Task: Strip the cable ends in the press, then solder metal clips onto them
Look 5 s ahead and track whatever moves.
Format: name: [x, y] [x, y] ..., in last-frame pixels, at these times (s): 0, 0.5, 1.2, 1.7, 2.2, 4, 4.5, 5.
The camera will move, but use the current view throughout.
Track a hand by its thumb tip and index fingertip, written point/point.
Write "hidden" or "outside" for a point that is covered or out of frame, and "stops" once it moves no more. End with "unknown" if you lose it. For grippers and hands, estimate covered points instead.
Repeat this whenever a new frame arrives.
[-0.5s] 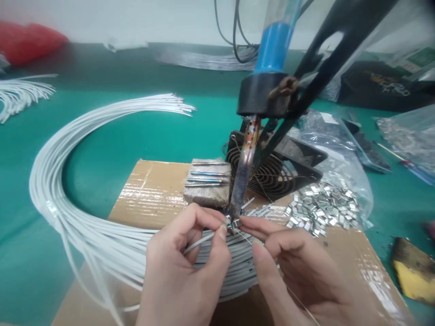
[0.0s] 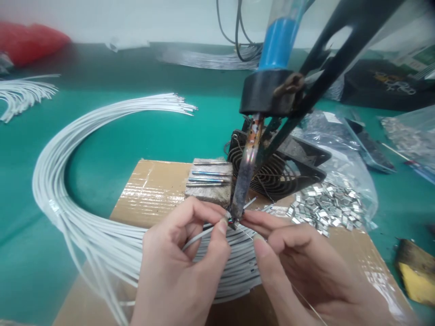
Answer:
thin solder wire: [300, 295] [300, 296] [300, 297] [301, 299] [300, 298] [295, 294] [293, 293] [290, 293]
left hand: [228, 220]/[226, 229] [233, 220]/[225, 223] [220, 220]/[223, 232] [220, 222]/[223, 232] [220, 220]/[224, 232] [223, 224]/[225, 237] [220, 228]/[225, 237] [226, 229]/[229, 239]
right hand: [253, 238]/[261, 259] [254, 242]/[262, 262] [251, 239]/[262, 256] [250, 243]/[258, 258] [247, 247]/[256, 257] [248, 244]/[254, 253] unknown

